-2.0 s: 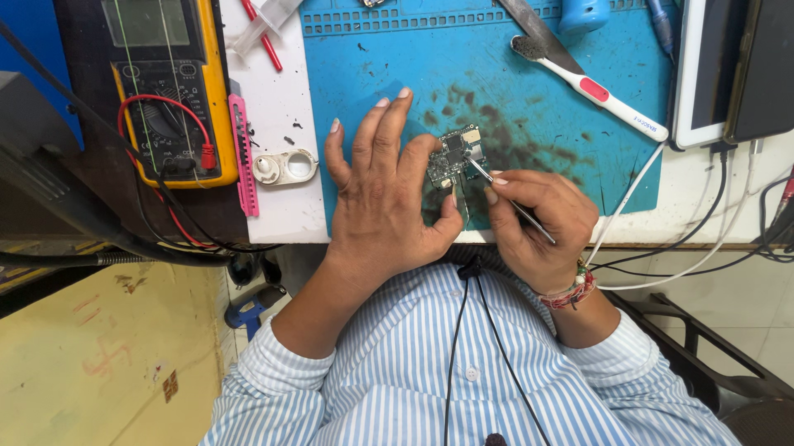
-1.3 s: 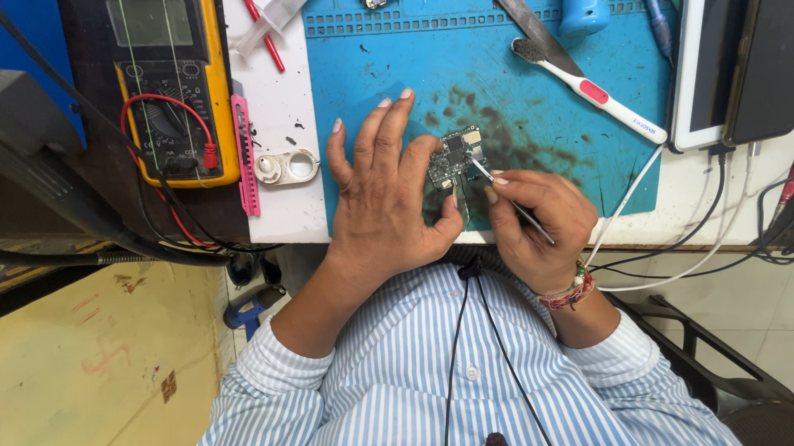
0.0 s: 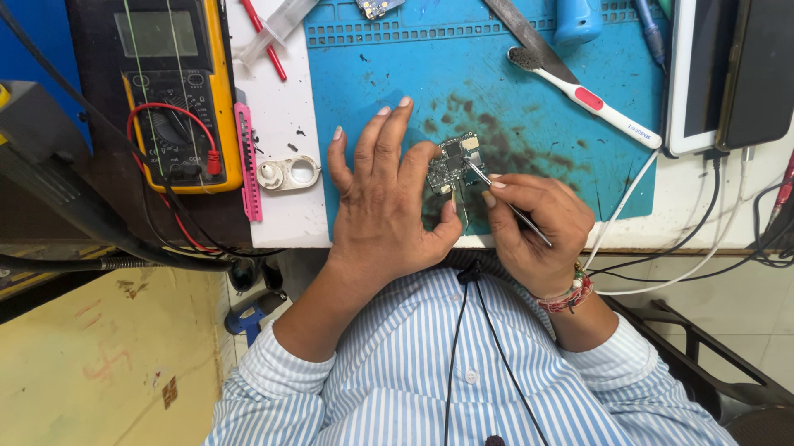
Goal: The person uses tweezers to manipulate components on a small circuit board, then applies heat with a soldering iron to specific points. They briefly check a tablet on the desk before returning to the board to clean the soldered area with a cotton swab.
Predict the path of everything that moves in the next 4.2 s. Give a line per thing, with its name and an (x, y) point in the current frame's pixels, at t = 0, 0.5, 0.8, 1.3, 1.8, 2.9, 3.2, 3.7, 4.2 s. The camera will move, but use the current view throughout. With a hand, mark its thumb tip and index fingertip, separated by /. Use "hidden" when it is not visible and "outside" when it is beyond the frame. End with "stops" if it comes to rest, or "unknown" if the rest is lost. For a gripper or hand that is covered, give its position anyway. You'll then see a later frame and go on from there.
metal tweezers: (509, 203) (509, 203) (511, 200) (513, 202) (518, 199) (520, 186) stops
small green circuit board: (454, 164) (452, 161) (454, 160) (459, 167) (459, 163) (457, 151) (458, 148) stops
left hand: (451, 204)/(430, 153) (451, 203)/(429, 152) (451, 201)/(428, 150) (453, 206)/(433, 153) (451, 199)/(434, 142) (451, 193)/(431, 128) stops
right hand: (488, 193)/(497, 188) (489, 192)/(497, 185) (491, 189)/(500, 183) (494, 194)/(502, 185) (497, 190)/(504, 177) (496, 179)/(505, 166) (500, 180)/(508, 164) stops

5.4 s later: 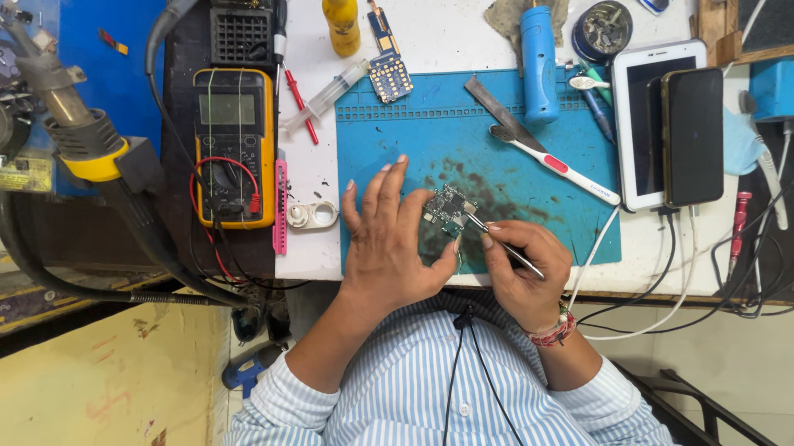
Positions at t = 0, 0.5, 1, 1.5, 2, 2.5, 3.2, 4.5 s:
right hand: (490, 237)/(494, 229) (476, 241)/(481, 231) (477, 241)/(482, 231) (477, 241)/(481, 232) stops

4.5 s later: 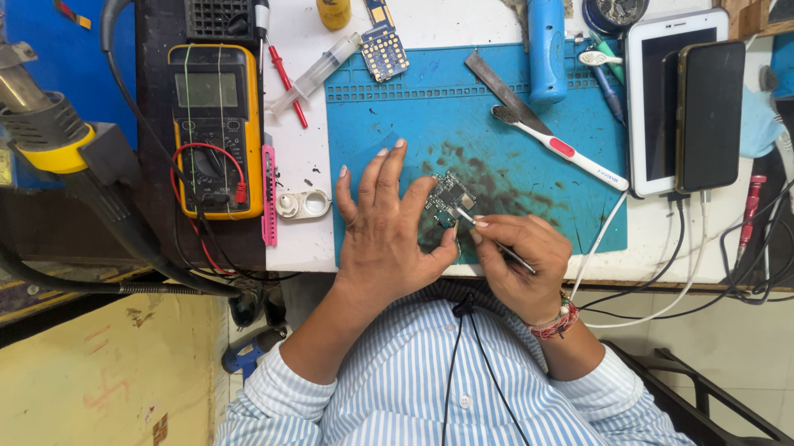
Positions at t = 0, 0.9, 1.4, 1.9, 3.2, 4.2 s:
metal tweezers: (495, 240) (520, 93) stops
dark gray soldering iron: hidden hidden outside (527, 223) (512, 260) (513, 262)
left hand: (451, 234)/(429, 181) (175, 69)/(132, 47) (99, 71)/(77, 71) (523, 373)/(534, 323) (449, 238)/(436, 199) (449, 238)/(436, 200)
right hand: (478, 234)/(482, 226) (483, 218)/(497, 199) (492, 220)/(502, 207) (494, 240)/(517, 226) (499, 253)/(510, 250) (498, 253)/(510, 250)

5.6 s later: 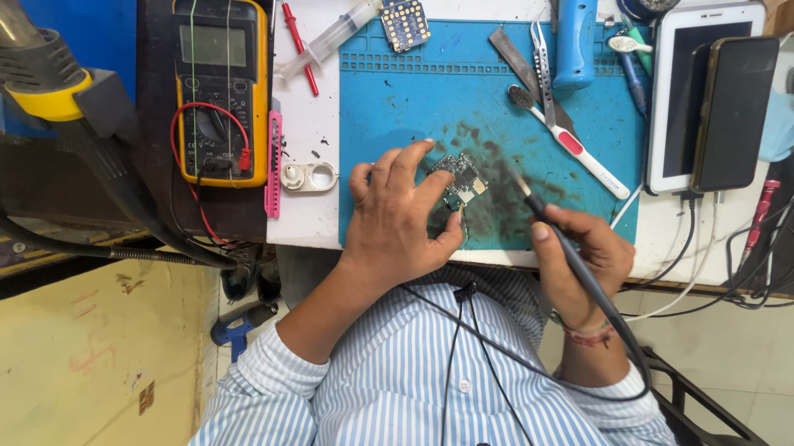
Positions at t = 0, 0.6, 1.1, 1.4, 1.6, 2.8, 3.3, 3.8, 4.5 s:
dark gray soldering iron: (562, 242) (545, 249) (526, 252) stops
right hand: (541, 226)/(550, 213) (528, 224)/(537, 223) (501, 231)/(512, 226) stops

